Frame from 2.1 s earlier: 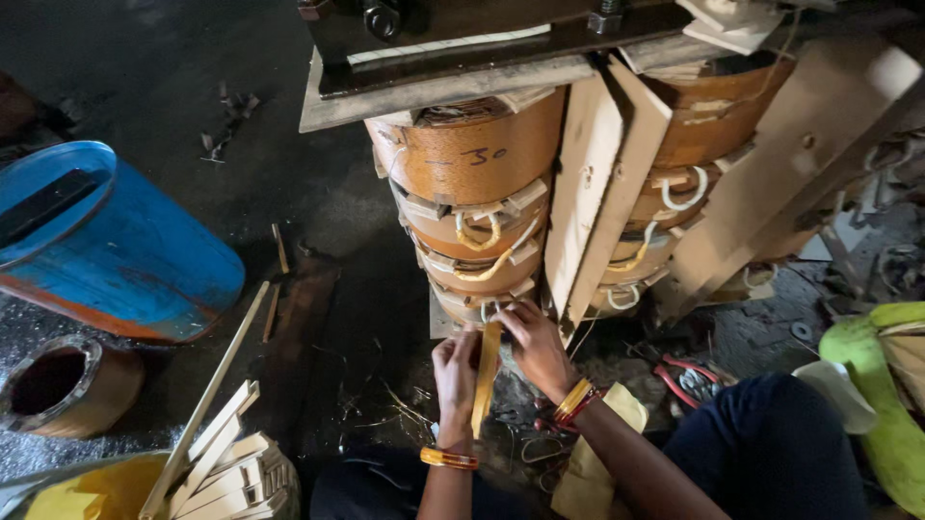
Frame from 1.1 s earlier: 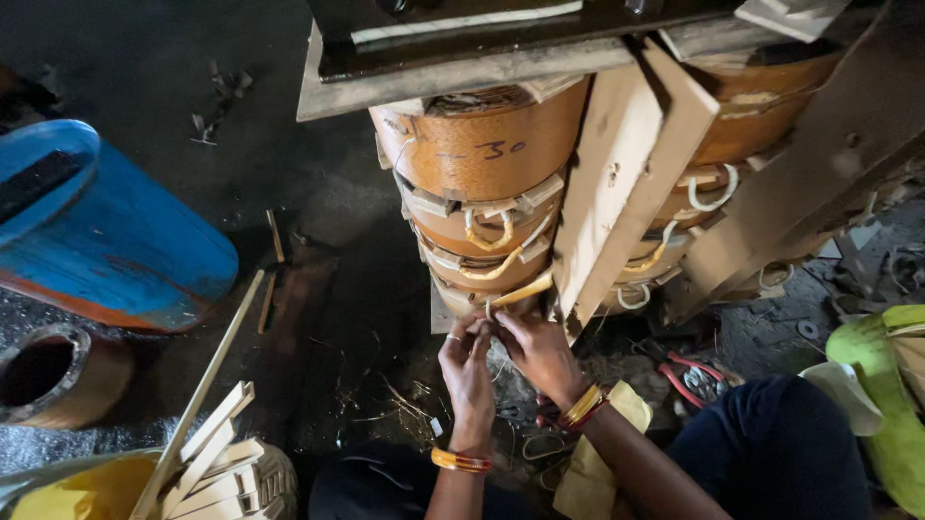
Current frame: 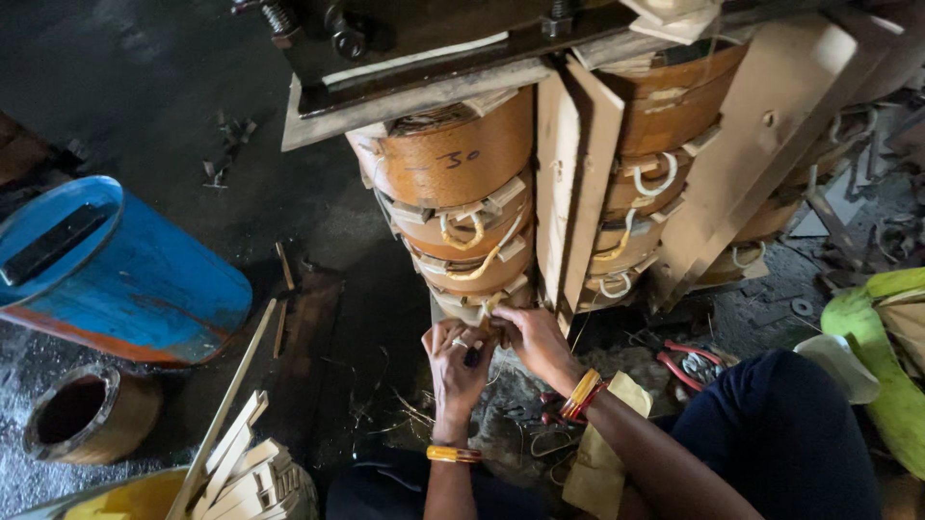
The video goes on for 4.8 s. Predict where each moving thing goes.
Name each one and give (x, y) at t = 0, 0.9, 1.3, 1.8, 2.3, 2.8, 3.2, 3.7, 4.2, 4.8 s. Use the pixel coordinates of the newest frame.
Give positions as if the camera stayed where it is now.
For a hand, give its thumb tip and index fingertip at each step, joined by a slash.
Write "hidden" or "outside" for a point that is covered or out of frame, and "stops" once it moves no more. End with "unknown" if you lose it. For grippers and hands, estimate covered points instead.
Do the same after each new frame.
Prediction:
narrow tan paper strip: (491, 306) (475, 297) (518, 302) (503, 293) (495, 297) (478, 329) (481, 334) (474, 331) (486, 298) (502, 303)
left hand: (496, 340)/(488, 331) (485, 317)/(486, 315) (483, 311)/(480, 316) (476, 329)/(474, 311) (477, 333)/(472, 323) (480, 331)/(474, 328) (476, 337)/(476, 340) (459, 313)/(473, 326) (480, 317)/(483, 313) (472, 329)/(471, 307)
right hand: (509, 334)/(490, 307) (510, 341)/(497, 319) (497, 336)/(491, 307) (491, 327)/(487, 318) (498, 328)/(485, 314) (491, 324)/(487, 326) (494, 323)/(488, 319) (493, 336)/(491, 311) (494, 329)/(499, 317) (486, 335)/(484, 311)

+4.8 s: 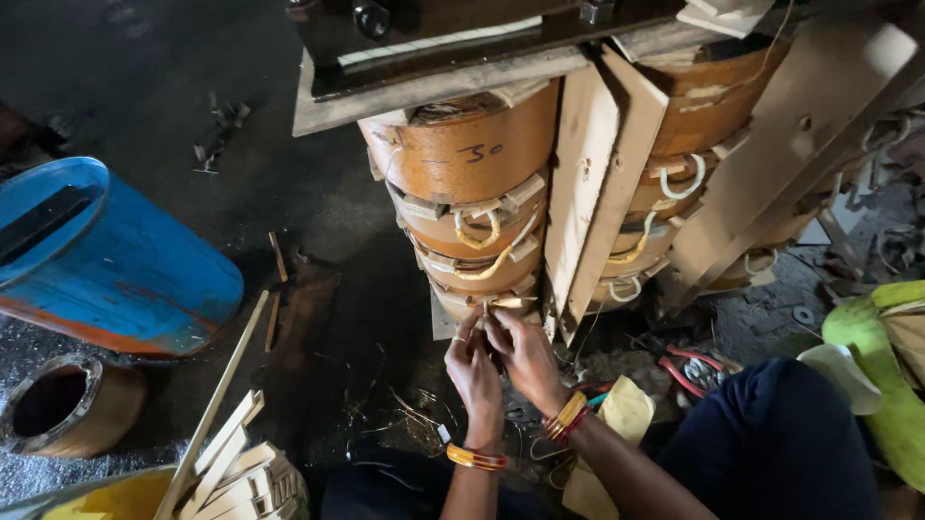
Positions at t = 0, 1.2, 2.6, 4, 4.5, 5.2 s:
narrow tan paper strip: (510, 303) (488, 328) (490, 307) (490, 307) (482, 319) (480, 321)
left hand: (478, 329)/(478, 306) (483, 333)/(478, 338) (488, 319)/(489, 313) (489, 326)/(486, 311) (474, 325)/(479, 325) (462, 311)/(473, 306)
right hand: (492, 336)/(492, 311) (492, 323)/(490, 332) (496, 324)/(499, 326) (487, 323)/(490, 315) (491, 323)/(489, 321) (492, 329)/(498, 323)

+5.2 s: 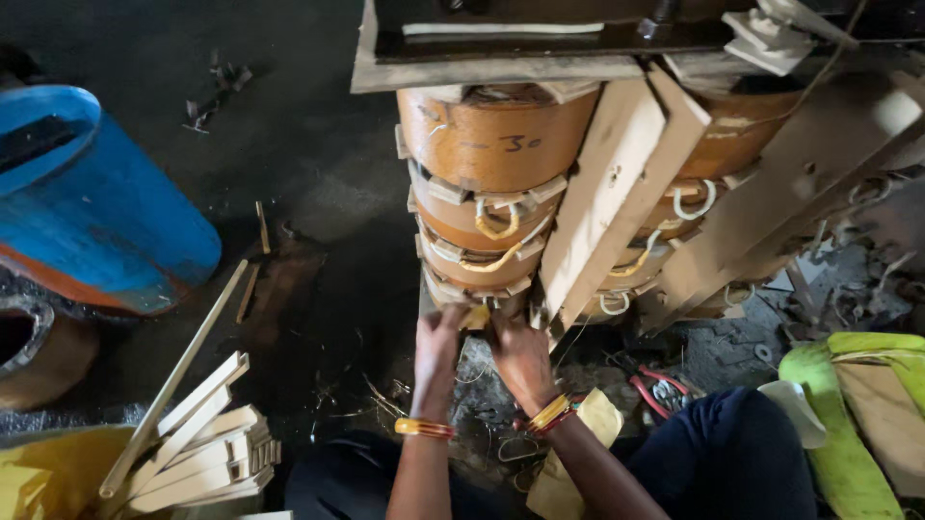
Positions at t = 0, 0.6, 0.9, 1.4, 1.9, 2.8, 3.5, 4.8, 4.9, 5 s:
narrow tan paper strip: (476, 316) (501, 303) (506, 302) (483, 309) (474, 308) (476, 310) (467, 318) (473, 310) stops
left hand: (459, 304)/(471, 301) (482, 308)/(485, 304) (484, 312)/(481, 310) (481, 319)/(479, 310) (470, 313)/(470, 305) (463, 316)/(469, 317) (455, 326)/(457, 329) (481, 318)/(482, 304) stops
right hand: (486, 326)/(492, 321) (509, 338)/(512, 324) (498, 361)/(502, 303) (488, 329)/(486, 312) (590, 381)/(595, 341) (776, 425)/(771, 393) (555, 354)/(550, 329) (478, 320)/(477, 313) (480, 313)/(481, 307) (481, 308)/(487, 302)

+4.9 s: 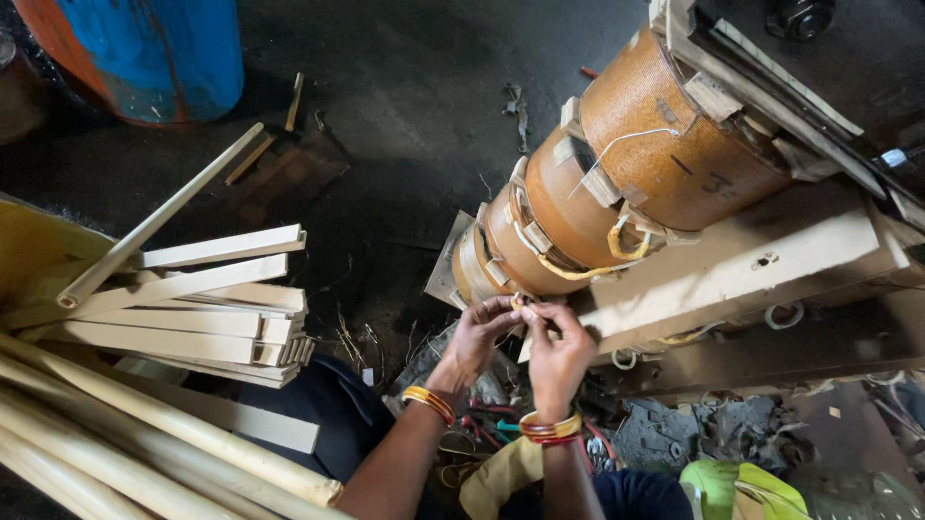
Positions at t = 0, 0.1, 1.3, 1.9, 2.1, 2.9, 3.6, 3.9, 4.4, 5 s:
left hand: (518, 313)/(523, 305) (516, 311)/(523, 306) (517, 317)/(511, 305) (514, 326)/(511, 318) (502, 312)/(508, 319) (520, 320)/(519, 309) (515, 317)/(514, 305) (509, 317)/(509, 302) (514, 323)/(509, 321) (503, 310)/(511, 307)
right hand: (530, 311)/(534, 307) (530, 308)/(538, 304) (527, 345)/(534, 306) (533, 339)/(524, 317) (533, 337)/(527, 318) (534, 309)/(539, 297) (527, 354)/(536, 327) (516, 344)/(525, 308) (521, 329)/(528, 303) (531, 311)/(524, 302)

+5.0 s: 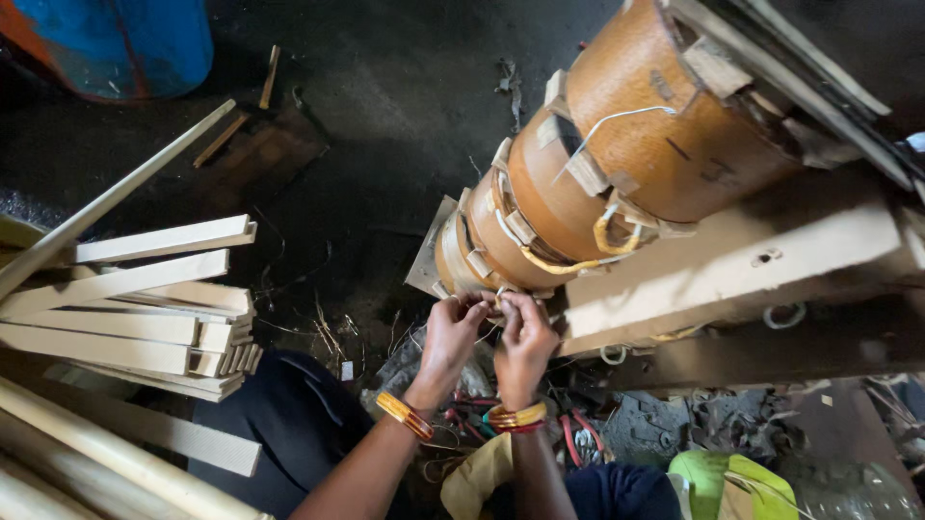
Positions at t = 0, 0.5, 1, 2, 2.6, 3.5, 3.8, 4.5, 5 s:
wide tan paper piece: (478, 474) (478, 474) (478, 474) (498, 469) (524, 476) outside outside outside outside
left hand: (486, 304)/(494, 301) (494, 294)/(501, 294) (491, 300)/(495, 298) (488, 308)/(484, 304) (505, 460)/(503, 436) (535, 473)/(526, 466) (538, 445)/(540, 435) (528, 441)/(551, 436) outside
right hand: (513, 306)/(506, 297) (501, 345)/(499, 303) (520, 301)/(503, 306) (533, 431)/(532, 418) (573, 461)/(571, 462) outside outside outside outside

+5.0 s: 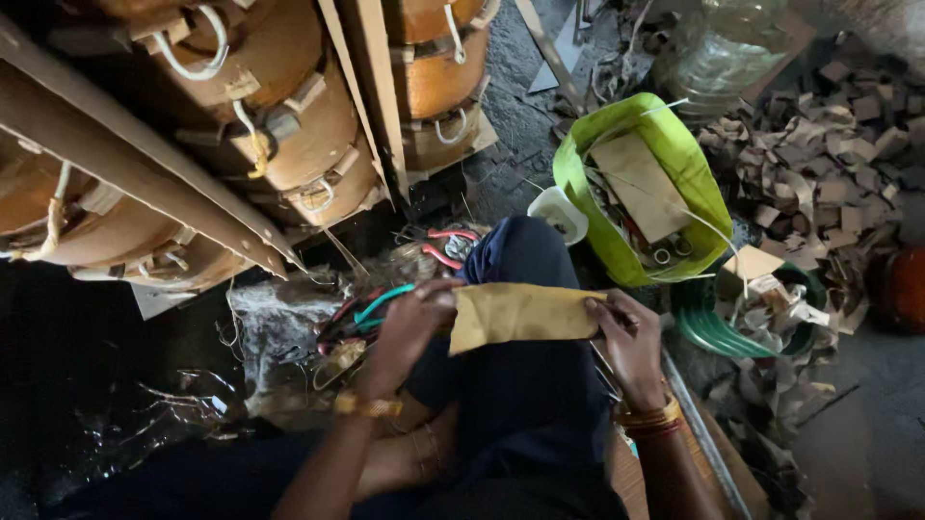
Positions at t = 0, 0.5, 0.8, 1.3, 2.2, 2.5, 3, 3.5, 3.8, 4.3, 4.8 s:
wide tan paper piece: (523, 315) (524, 327) (522, 328) (532, 334) (534, 337) (533, 339) (459, 314) (444, 331) (463, 344) (462, 349) (437, 364)
left hand: (447, 308)/(454, 296) (468, 322)/(481, 317) (468, 316)/(480, 318) (487, 337)/(480, 323) (478, 345)/(489, 342) (489, 352)/(496, 345) (420, 350)/(424, 342) (403, 377)/(413, 362) (425, 386)/(432, 374) (425, 386)/(436, 375) (406, 387)/(421, 377)
right hand: (592, 304)/(590, 308) (594, 318)/(587, 314) (607, 315)/(585, 318) (594, 325)/(591, 307) (589, 328)/(587, 329) (581, 326)/(580, 326) (646, 246)/(645, 235) (559, 234)/(548, 222) (561, 244)/(550, 227) (571, 234)/(569, 215) (479, 341)/(468, 324)

